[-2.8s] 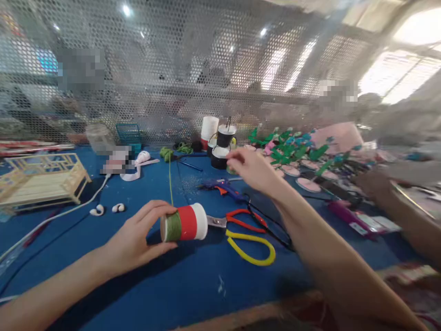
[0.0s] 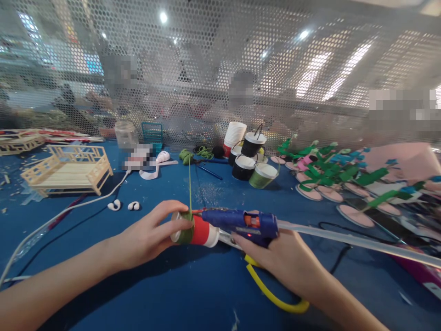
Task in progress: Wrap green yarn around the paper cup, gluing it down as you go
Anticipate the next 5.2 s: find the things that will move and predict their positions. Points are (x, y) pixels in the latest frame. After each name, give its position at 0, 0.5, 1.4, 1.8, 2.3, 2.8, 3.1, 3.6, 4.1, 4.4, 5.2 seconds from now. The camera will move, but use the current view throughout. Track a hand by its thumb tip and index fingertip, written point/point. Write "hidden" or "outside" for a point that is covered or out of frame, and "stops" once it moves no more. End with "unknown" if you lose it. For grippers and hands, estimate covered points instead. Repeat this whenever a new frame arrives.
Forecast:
blue hot glue gun: (244, 223) (248, 228) (249, 226) (250, 231) (252, 229) (248, 223) (250, 230) (249, 234) (248, 225) (252, 209) (253, 211)
left hand: (175, 231)/(191, 226) (176, 232)/(189, 220) (175, 231)/(190, 226) (177, 232)/(188, 220) (174, 231)/(190, 226) (173, 232)/(191, 234) (179, 235)/(189, 221) (179, 235)/(187, 215) (176, 232)/(192, 228) (176, 231)/(192, 228) (176, 234)/(193, 235)
right hand: (233, 232)/(239, 239) (237, 237)/(238, 240) (240, 235)/(238, 238) (239, 238)/(238, 244) (240, 238)/(238, 240) (237, 232)/(232, 232) (241, 238)/(241, 246) (240, 240)/(241, 250) (236, 234)/(236, 239) (239, 220)/(245, 227) (204, 196)/(204, 214)

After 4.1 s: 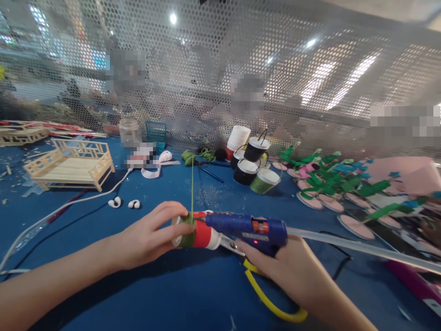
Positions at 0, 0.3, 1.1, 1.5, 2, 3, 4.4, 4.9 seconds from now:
red and white paper cup: (198, 233) (199, 230) (202, 237) (204, 241) (205, 246) (206, 246) (204, 249) (202, 241)
blue hot glue gun: (251, 230) (256, 214) (257, 216) (258, 217) (258, 217) (258, 217) (258, 217) (252, 207)
green yarn: (192, 187) (192, 187) (192, 187) (204, 194) (208, 193) (196, 192) (193, 191) (188, 186)
left hand: (177, 232)/(193, 229) (176, 231)/(193, 230) (177, 235)/(194, 237) (184, 246)/(197, 233) (188, 258)/(197, 229) (185, 252)/(199, 234) (190, 260)/(197, 229) (185, 251)/(196, 228)
right hand: (237, 238)/(236, 243) (241, 224)/(246, 232) (207, 198)/(205, 216) (199, 205)/(206, 207) (206, 199)/(209, 203) (197, 210)/(202, 218) (193, 215)/(195, 220) (212, 195)/(209, 199)

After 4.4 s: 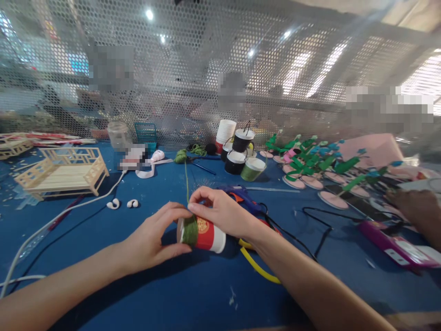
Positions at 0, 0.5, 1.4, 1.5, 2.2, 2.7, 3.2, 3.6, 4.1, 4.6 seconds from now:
red and white paper cup: (201, 234) (200, 227) (191, 217) (191, 216) (189, 207) stops
blue hot glue gun: (241, 197) (238, 191) (235, 184) (240, 183) (236, 200) (237, 212) (236, 218) (237, 214) (236, 217) (238, 218)
left hand: (190, 245)/(193, 217) (185, 238)/(192, 217) (180, 231)/(182, 206) (180, 233)/(182, 206) (181, 219)/(184, 198) stops
right hand: (188, 205)/(191, 210) (204, 186)/(202, 190) (236, 196)/(236, 195) (233, 194)/(238, 201) (224, 212)/(220, 214) (237, 227)/(217, 228) (242, 231)/(218, 232) (243, 232)/(216, 227) (245, 231)/(222, 234) (246, 231)/(222, 230)

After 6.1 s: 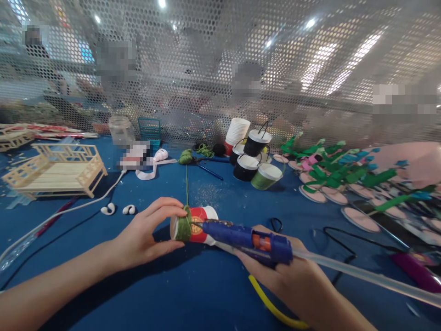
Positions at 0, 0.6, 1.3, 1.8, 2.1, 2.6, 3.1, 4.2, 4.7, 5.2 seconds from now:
red and white paper cup: (194, 225) (196, 230) (193, 223) (192, 222) (192, 221) (195, 230) (198, 241) (204, 256) (205, 257) (201, 246)
blue hot glue gun: (252, 242) (251, 238) (249, 243) (249, 245) (256, 231) (247, 189) hidden (253, 214) stops
green yarn: (187, 185) (187, 185) (187, 185) (187, 185) (187, 185) (187, 185) (187, 185) (197, 195) (194, 194) (191, 193)
left hand: (180, 238)/(186, 215) (180, 243)/(190, 226) (180, 236)/(185, 214) (180, 236)/(184, 212) (179, 234)/(183, 212) (178, 240)/(186, 227) (182, 253)/(191, 241) (187, 272)/(196, 244) (185, 266)/(199, 256) (190, 256)/(189, 223)
right hand: (261, 253)/(236, 254) (262, 250)/(235, 250) (258, 247)/(228, 250) (241, 248)/(232, 252) (240, 240)/(234, 235) (242, 192)/(247, 204) (204, 194)/(205, 213) (196, 203)/(199, 209) (193, 212)/(194, 220) (196, 211)/(198, 218)

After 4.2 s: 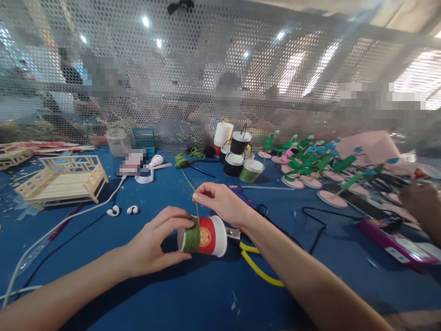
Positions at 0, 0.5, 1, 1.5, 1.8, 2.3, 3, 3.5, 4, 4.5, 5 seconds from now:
red and white paper cup: (203, 236) (203, 235) (199, 229) (199, 229) (200, 230) (203, 236) (198, 226) (195, 221) (192, 218) (189, 215) (189, 214)
blue hot glue gun: (239, 193) (239, 193) (239, 193) (239, 193) (239, 193) (239, 193) (232, 190) (242, 176) (233, 199) (233, 212) (232, 217)
green yarn: (193, 191) (190, 191) (188, 190) (186, 190) (186, 191) (185, 193) (182, 185) stops
left hand: (189, 252)/(195, 227) (187, 245)/(198, 233) (191, 238)/(188, 213) (191, 240)/(189, 217) (191, 243)/(191, 216) (190, 246)/(198, 223) (184, 237)/(190, 215) (183, 233)/(186, 211) (181, 229)/(184, 207) (181, 226)/(183, 205) (180, 225)/(184, 206)
right hand: (192, 195)/(195, 201) (191, 204)/(192, 210) (193, 203)/(195, 208) (191, 205)/(194, 210) (190, 207)/(193, 212) (185, 210)/(188, 213) (237, 199)/(235, 196) (236, 199)/(240, 194) (226, 213)/(225, 218) (224, 223)/(227, 225) (223, 225)/(230, 228)

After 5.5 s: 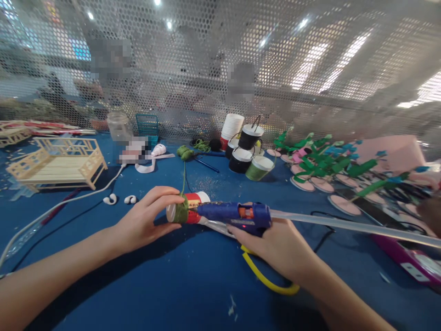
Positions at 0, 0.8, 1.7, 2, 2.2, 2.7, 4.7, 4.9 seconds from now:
red and white paper cup: (189, 209) (191, 212) (188, 209) (189, 207) (189, 209) (192, 215) (194, 217) (194, 219)
blue hot glue gun: (238, 215) (241, 212) (239, 216) (238, 218) (241, 216) (238, 209) (251, 193) (251, 193)
left hand: (177, 219)/(184, 202) (178, 221)/(187, 211) (177, 222)/(183, 203) (179, 220)/(182, 198) (178, 221)/(183, 203) (176, 223)/(187, 217) (178, 226)/(187, 218) (180, 230)/(190, 222)
right hand: (227, 225)/(231, 226) (228, 220)/(229, 221) (230, 223)/(236, 229) (230, 223)/(235, 231) (231, 223)/(235, 229) (228, 218)/(229, 218) (188, 184)/(193, 200) (178, 192)/(181, 201)

